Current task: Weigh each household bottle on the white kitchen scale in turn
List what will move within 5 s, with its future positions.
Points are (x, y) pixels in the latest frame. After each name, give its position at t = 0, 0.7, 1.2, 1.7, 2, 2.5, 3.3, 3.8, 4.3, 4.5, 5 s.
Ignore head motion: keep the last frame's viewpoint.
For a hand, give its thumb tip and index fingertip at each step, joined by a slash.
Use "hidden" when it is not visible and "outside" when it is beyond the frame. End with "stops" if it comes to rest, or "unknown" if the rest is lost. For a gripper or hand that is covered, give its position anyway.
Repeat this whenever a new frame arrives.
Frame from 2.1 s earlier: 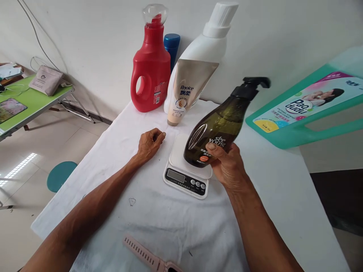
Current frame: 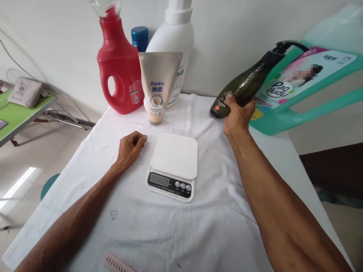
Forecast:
dark green pump bottle: (247, 85) (245, 76) (242, 68) stops
beige Rejoice conditioner tube: (158, 86) (158, 86) (158, 86) (157, 87) (171, 86) (208, 113) (199, 118) (199, 118) (199, 118) (199, 118) (208, 115)

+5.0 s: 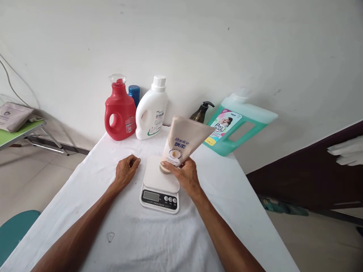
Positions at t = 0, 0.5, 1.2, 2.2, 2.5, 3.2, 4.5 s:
beige Rejoice conditioner tube: (181, 144) (217, 120) hidden (215, 123) stops
white detergent jug: (152, 112) (152, 112) (152, 112) (156, 114) (153, 112) (190, 138) (178, 143)
left hand: (139, 160)/(137, 166) (139, 160)/(136, 167) (139, 161)/(138, 167) (158, 110)/(151, 120) (151, 106)/(138, 121) (175, 135)/(146, 149) (150, 144)/(148, 150)
right hand: (162, 161)/(168, 160) (194, 132)/(204, 130) unknown

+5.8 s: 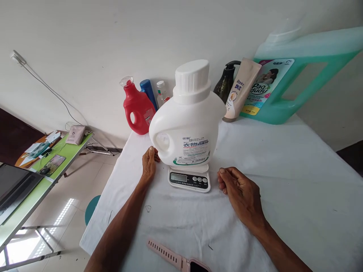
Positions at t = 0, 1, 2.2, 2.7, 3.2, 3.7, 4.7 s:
white detergent jug: (188, 127) (190, 129) (284, 93) (274, 99) stops
red detergent jug: (138, 110) (138, 110) (138, 110) (138, 110) (141, 111) (134, 126) (184, 122)
left hand: (151, 145)/(156, 157) (169, 111)/(162, 133) (246, 70)/(244, 99) (179, 90)/(167, 90) (135, 108)/(132, 119) (129, 118)/(123, 134) (162, 114)/(152, 135)
right hand: (218, 168)/(219, 180) (223, 167)/(225, 183) (224, 168)/(229, 185) (219, 170)/(222, 183) (217, 169)/(219, 181) stops

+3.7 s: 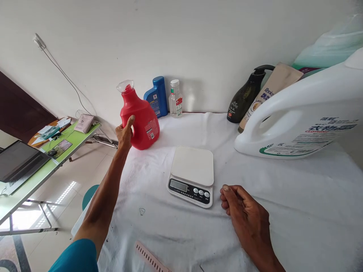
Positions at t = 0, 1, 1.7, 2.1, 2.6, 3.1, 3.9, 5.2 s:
red detergent jug: (140, 123) (194, 127) (198, 130) (198, 134) (194, 139) (194, 139) (193, 138) outside
left hand: (135, 115)/(127, 130) (171, 116)/(157, 137) (181, 124)/(162, 140) (181, 132)/(161, 144) (147, 125)/(159, 138) (156, 140)/(150, 152) (175, 138)/(173, 136) outside/(302, 144)
right hand: (222, 185)/(222, 197) (223, 184)/(222, 197) (223, 183)/(222, 197) (223, 183)/(222, 197) (223, 183)/(222, 196) (223, 184)/(222, 196) (213, 176)/(237, 157) (354, 171)/outside

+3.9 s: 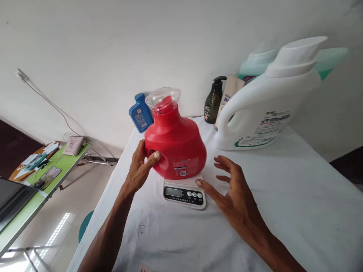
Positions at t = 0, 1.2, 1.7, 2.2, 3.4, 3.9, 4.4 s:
red detergent jug: (175, 146) (305, 140) (296, 137) (286, 143) stops
small clear bottle with white cap: (156, 110) (156, 110) (156, 110) (158, 112) (175, 143) (181, 151) (181, 148)
left hand: (156, 149)/(157, 147) (318, 147)/(256, 138) (282, 148)/(247, 134) (166, 103)/(154, 95) (180, 121)/(170, 111) (192, 139)/(185, 123) (160, 141)/(163, 137)
right hand: (198, 178)/(215, 157) (295, 153)/(312, 136) unknown

